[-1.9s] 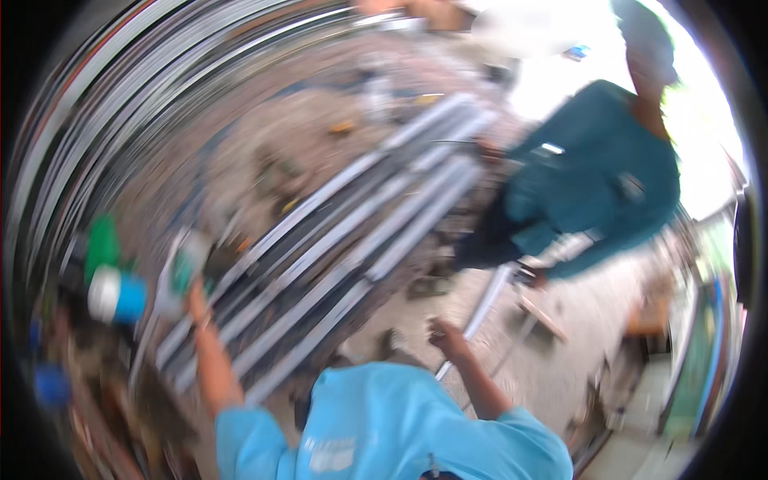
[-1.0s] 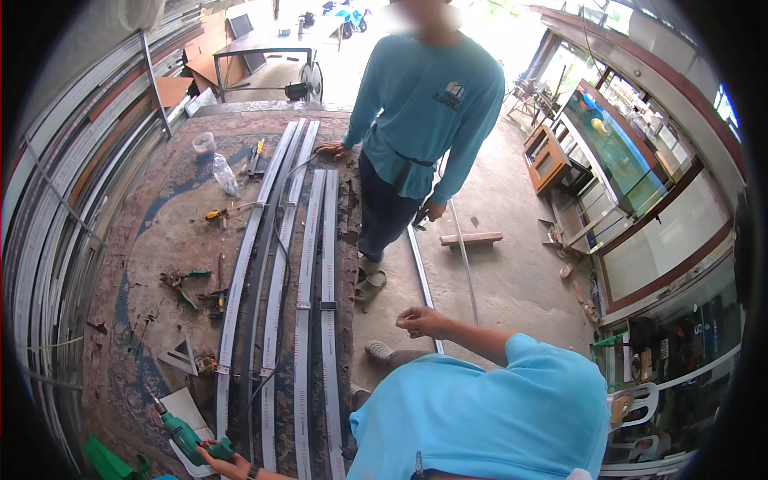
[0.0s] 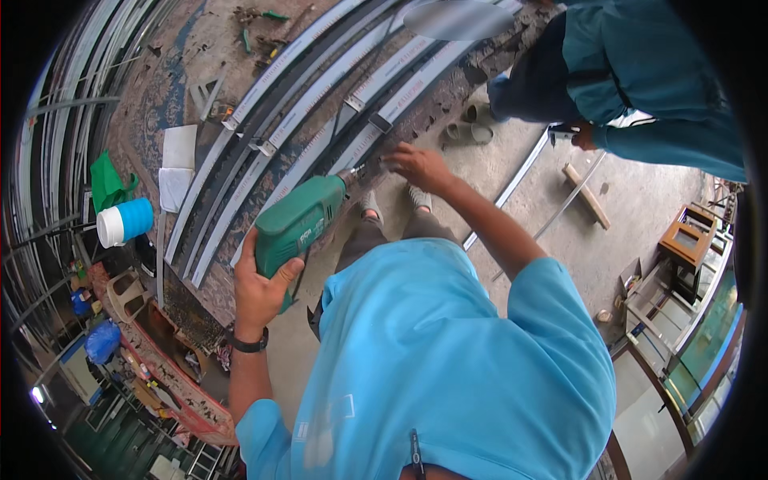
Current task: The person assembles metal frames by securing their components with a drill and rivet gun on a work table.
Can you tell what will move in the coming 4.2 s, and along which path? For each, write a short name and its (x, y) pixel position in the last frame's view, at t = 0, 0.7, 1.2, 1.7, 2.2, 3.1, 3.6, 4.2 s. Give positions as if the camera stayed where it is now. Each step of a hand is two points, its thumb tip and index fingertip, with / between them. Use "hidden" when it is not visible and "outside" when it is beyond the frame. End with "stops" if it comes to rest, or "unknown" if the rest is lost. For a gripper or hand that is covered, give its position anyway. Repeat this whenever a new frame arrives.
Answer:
green electric drill: (300, 216) (348, 165) (355, 158) (361, 140) (359, 140) (356, 149) (365, 152) (350, 176)
left hand: (303, 260)/(273, 222) (347, 200)/(326, 147) (352, 188)/(336, 137) (362, 167)/(342, 126) (363, 161)/(335, 130) (361, 173)/(335, 134) (366, 180)/(340, 136) (335, 207)/(338, 162)
right hand: (395, 173)/(387, 161) (397, 156)/(395, 155) stops

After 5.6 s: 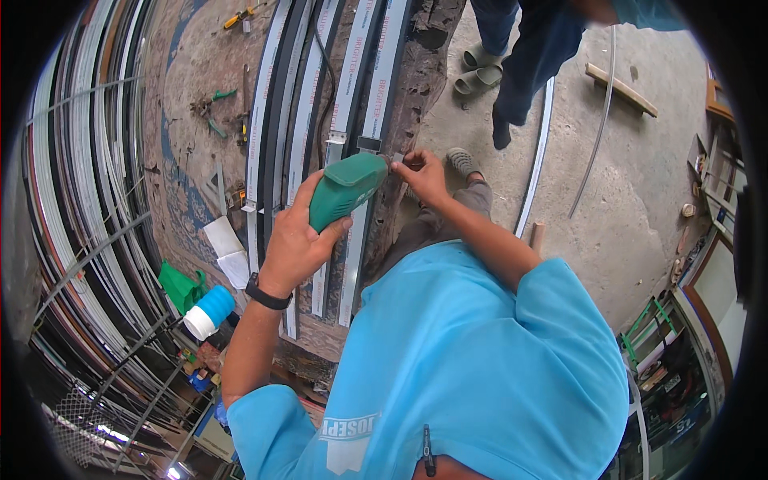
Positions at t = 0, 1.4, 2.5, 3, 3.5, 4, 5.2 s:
green electric drill: (348, 187) (351, 178) (336, 149) (348, 198) (238, 232) (215, 239) (215, 243)
small metal angle bracket: (397, 158) (395, 160) (393, 156) (393, 158) (412, 159) hidden (378, 142)
left hand: (349, 221)/(328, 171) (355, 209)/(325, 168) (345, 173)/(332, 145) (349, 233)/(338, 188) (245, 262)/(237, 239) (219, 254)/(224, 240) (387, 154)/(360, 142)
right hand: (394, 165)/(407, 162) (392, 168)/(403, 167) (390, 164)/(401, 163) (393, 164)/(402, 163) (411, 159)/(417, 160) (495, 161)/(495, 170) (388, 150)/(392, 142)

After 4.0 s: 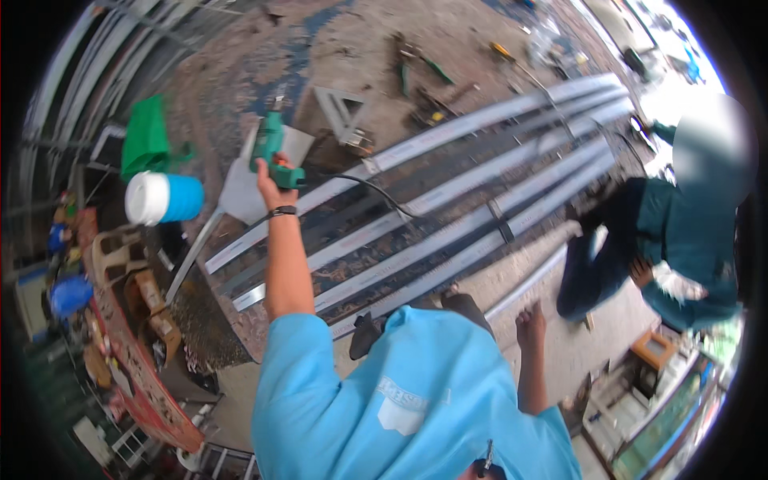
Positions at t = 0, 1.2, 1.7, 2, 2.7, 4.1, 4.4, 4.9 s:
green electric drill: (269, 142) (287, 149) stops
left hand: (255, 159)/(275, 153) (500, 246)/(496, 224) (492, 252)/(492, 227) (472, 264)/(475, 240) (473, 262)/(476, 241) (495, 239)/(496, 225) (496, 240)/(496, 225) unknown
right hand: (538, 300)/(532, 305) (503, 245)/(506, 242) stops

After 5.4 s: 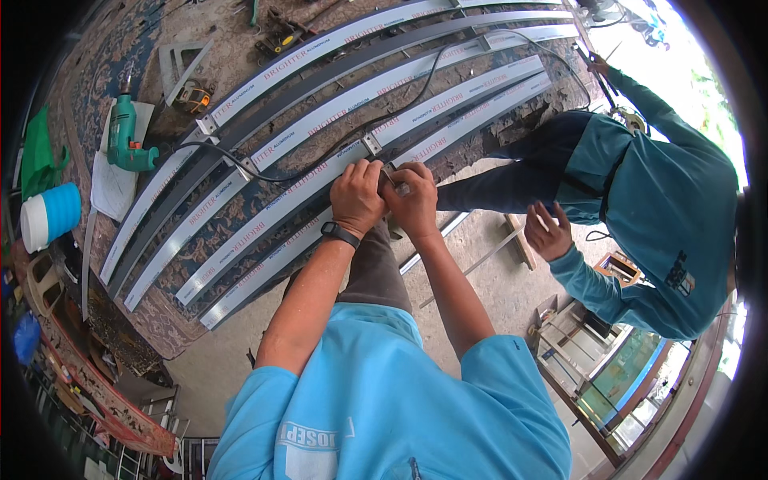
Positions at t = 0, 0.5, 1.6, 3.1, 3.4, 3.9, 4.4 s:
green electric drill: (122, 128) (122, 128) (122, 128) (118, 122) (84, 106) (375, 144) (394, 155)
left hand: (385, 184)/(381, 164) (382, 186)/(381, 165) (384, 185)/(382, 163) (110, 136)/(116, 137) (76, 143)/(87, 136) (340, 166)/(371, 95) (367, 178)/(396, 114)

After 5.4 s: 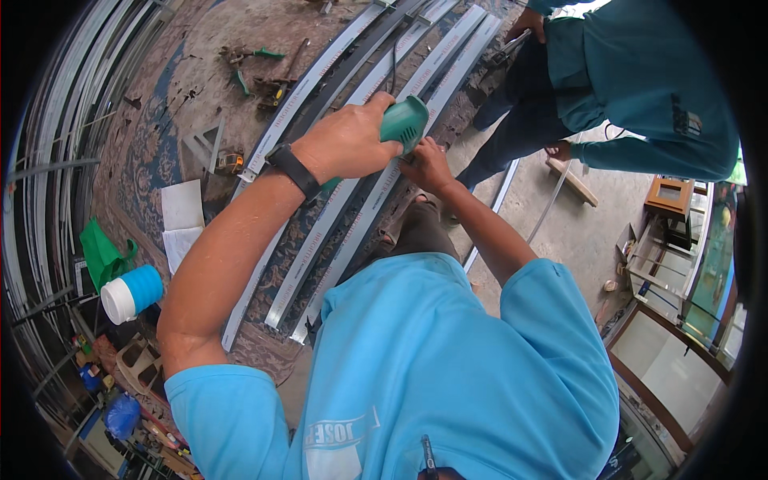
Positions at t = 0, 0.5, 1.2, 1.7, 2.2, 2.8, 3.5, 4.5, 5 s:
green electric drill: (402, 125) (400, 123) (395, 126) (399, 128) (401, 157) (363, 135) (184, 206) stops
left hand: (394, 143)/(389, 102) (392, 143)/(384, 102) (390, 145)/(380, 103) (392, 149)/(381, 107) (389, 171)/(393, 122) (347, 161)/(338, 113) (181, 228)/(191, 217) (409, 168)/(395, 150) (410, 166)/(394, 152)
right hand: (404, 169)/(400, 151) (404, 169)/(401, 151) (403, 168)/(407, 162) (402, 169)/(404, 158) (401, 170)/(401, 157) (409, 167)/(410, 157) (417, 165)/(418, 154) (406, 167)/(412, 161) (414, 173)/(409, 159)

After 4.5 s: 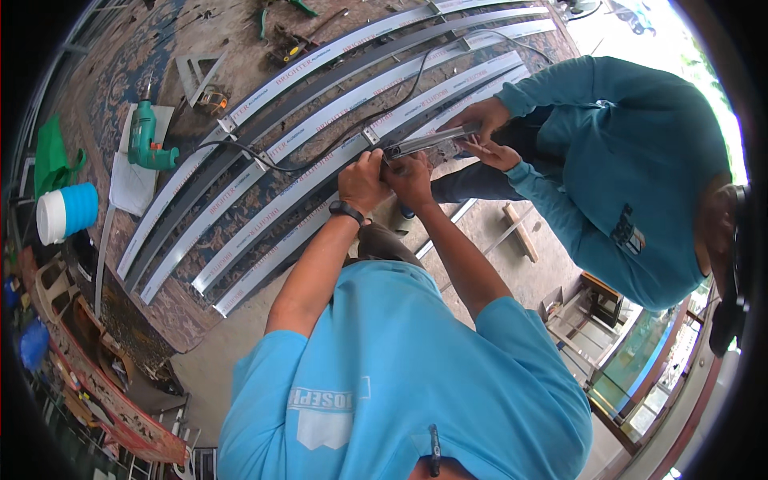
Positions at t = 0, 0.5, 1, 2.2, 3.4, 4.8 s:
green electric drill: (143, 132) (143, 132) (143, 132) (143, 132) (140, 139) (392, 173)
left hand: (387, 174)/(381, 153) (389, 173)/(380, 155) (391, 174)/(378, 154) (390, 176)/(376, 159) (149, 146)/(152, 153) (401, 206)/(365, 151)
right hand: (384, 172)/(392, 168) (391, 182)/(391, 165) (398, 191)/(389, 164) (399, 193)/(390, 164) (408, 180)/(386, 157) (391, 176)/(374, 154)

